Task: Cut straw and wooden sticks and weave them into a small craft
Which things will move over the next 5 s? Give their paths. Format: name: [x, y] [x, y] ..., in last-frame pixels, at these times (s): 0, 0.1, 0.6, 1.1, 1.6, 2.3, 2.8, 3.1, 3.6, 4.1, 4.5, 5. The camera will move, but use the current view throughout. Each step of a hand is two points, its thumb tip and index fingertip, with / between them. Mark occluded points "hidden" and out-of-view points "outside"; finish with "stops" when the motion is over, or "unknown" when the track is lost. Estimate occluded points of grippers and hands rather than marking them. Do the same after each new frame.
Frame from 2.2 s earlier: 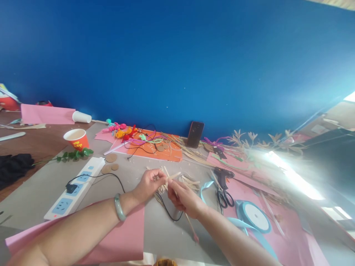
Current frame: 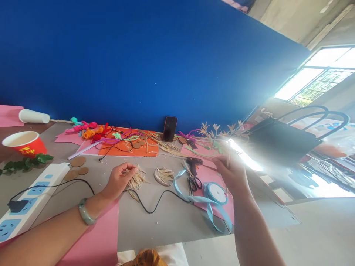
thin wooden stick with pink tip: [228, 164] [229, 171] [198, 167] [193, 170] [180, 167] [146, 163] [151, 167] [153, 167] [152, 161] [152, 175] stops
black-handled scissors: [192, 180] [192, 180] [192, 180] [194, 178] [195, 174] [197, 168] stops
left hand: [138, 169]/[137, 170] [138, 169]/[137, 171] [138, 169]/[137, 171] [137, 169]/[137, 171] [136, 166]/[135, 168] [132, 163]/[134, 164] [142, 172]/[141, 171] [141, 173]/[141, 175] [139, 171]/[140, 172] [139, 169]/[139, 172] [141, 172]/[140, 175] [141, 172]/[141, 175]
right hand: [215, 159]/[213, 161] [218, 158]/[215, 161] [197, 176]/[201, 178] [195, 177]/[197, 176] [181, 173]/[183, 173] [148, 165]/[147, 168] [144, 168]/[146, 172] [144, 169]/[146, 172] [148, 163]/[148, 164] [151, 169]/[146, 170] [145, 171]/[147, 175] [143, 169]/[150, 175]

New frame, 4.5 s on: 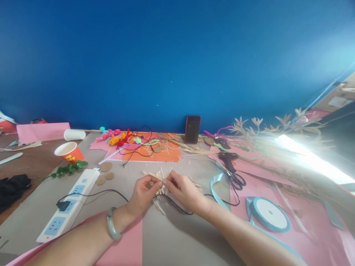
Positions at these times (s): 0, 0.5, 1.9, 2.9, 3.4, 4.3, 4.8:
right hand: [166, 180]/[169, 186] [164, 179]/[172, 186] [164, 178]/[171, 187] [166, 174]/[176, 182] [165, 179]/[173, 181] stops

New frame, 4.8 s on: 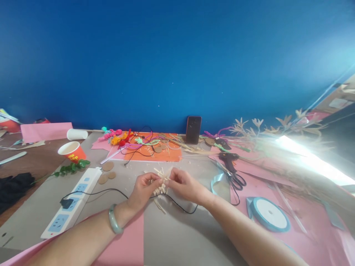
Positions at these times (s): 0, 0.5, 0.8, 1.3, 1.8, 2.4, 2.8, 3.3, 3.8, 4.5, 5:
thin wooden stick with pink tip: [175, 185] [174, 186] [174, 186] [183, 186] [174, 186] [185, 183] [175, 187] [187, 182] [190, 173] [186, 166] [187, 167]
right hand: [165, 180]/[174, 183] [166, 178]/[174, 186] [164, 179]/[174, 186] [169, 169]/[176, 178] [164, 179]/[173, 185] [169, 172]/[178, 177] [163, 178]/[172, 185] [170, 169]/[175, 173] [190, 178]/[196, 183] [185, 173]/[183, 171] [188, 173]/[191, 175]

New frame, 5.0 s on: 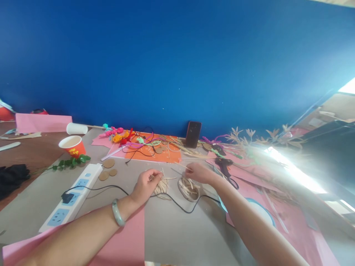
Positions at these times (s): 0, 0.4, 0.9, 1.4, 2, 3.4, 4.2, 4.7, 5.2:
thin wooden stick with pink tip: [187, 168] [193, 165] [194, 169] [193, 167] [198, 164] [194, 172] [188, 170] stops
round clear dish of straw pieces: [189, 188] [189, 188] [189, 188] [189, 188] [189, 188] [189, 188] [180, 187] [183, 188] [188, 189]
left hand: [162, 175]/[162, 178] [162, 175]/[162, 177] [162, 175]/[162, 178] [162, 175]/[162, 178] [162, 176]/[162, 178] [162, 176]/[162, 180] [165, 180]/[165, 179] [170, 192]/[172, 187] [173, 203]/[178, 192]
right hand: [188, 174]/[190, 177] [193, 174]/[193, 176] [195, 175]/[194, 178] [194, 173]/[195, 176] [196, 172]/[195, 174] [195, 179]/[196, 182] [185, 178]/[185, 180] [193, 177]/[192, 179] [192, 180]/[190, 182]

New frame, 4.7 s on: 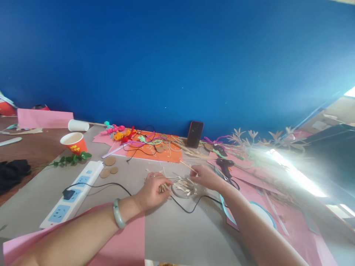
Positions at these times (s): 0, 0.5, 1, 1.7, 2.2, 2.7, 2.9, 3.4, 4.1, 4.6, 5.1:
thin wooden stick with pink tip: [193, 170] [191, 172] [198, 174] [201, 174] [198, 171] [196, 173] [189, 171] [180, 170] [185, 180] [194, 179] [188, 182]
short straw strip: hidden hidden hidden hidden hidden hidden [184, 178] [179, 177] [177, 184] [175, 182] [172, 182]
left hand: [172, 192]/[173, 186] [174, 203]/[179, 192] [171, 196]/[174, 190] [168, 189]/[170, 189] [167, 186]/[168, 188] [166, 185]/[168, 187] [163, 183]/[167, 185] [160, 179]/[163, 176] [168, 180]/[168, 181] [171, 183]/[169, 187] [170, 184]/[169, 186]
right hand: [194, 177]/[193, 178] [193, 180]/[191, 182] [200, 183]/[198, 183] [207, 182]/[209, 184] [200, 182]/[198, 183] [199, 183]/[196, 181] [188, 176]/[185, 176] [182, 175]/[181, 178] [184, 187]/[184, 190] [179, 178]/[181, 180] [174, 180]/[177, 184]

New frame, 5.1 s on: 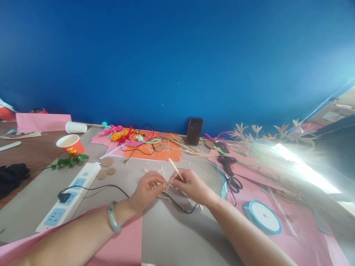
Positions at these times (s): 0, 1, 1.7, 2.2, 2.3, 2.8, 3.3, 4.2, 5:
thin wooden stick with pink tip: [185, 183] [184, 185] [184, 184] [186, 183] [185, 183] [176, 189] [177, 190] [184, 189] [177, 192]
small woven straw craft: [166, 183] [165, 181] [165, 181] [165, 178] [163, 175] [164, 175] [164, 177] [164, 176] [164, 178]
short straw strip: [169, 183] [170, 177] [171, 177] [170, 173] [169, 172] [171, 170] [172, 171] stops
left hand: [167, 184]/[166, 186] [166, 183]/[164, 184] [166, 183]/[165, 186] [164, 179]/[163, 182] [163, 177]/[162, 180] [163, 176]/[162, 180] [163, 178]/[162, 182] [162, 176]/[160, 180] [164, 179]/[163, 183]
right hand: [170, 181]/[173, 185] [169, 181]/[172, 185] [170, 181]/[173, 184] [172, 172]/[175, 176] [177, 166]/[177, 170] [168, 180]/[168, 183] [164, 176]/[168, 184] [176, 168]/[183, 176] [163, 177]/[169, 186]

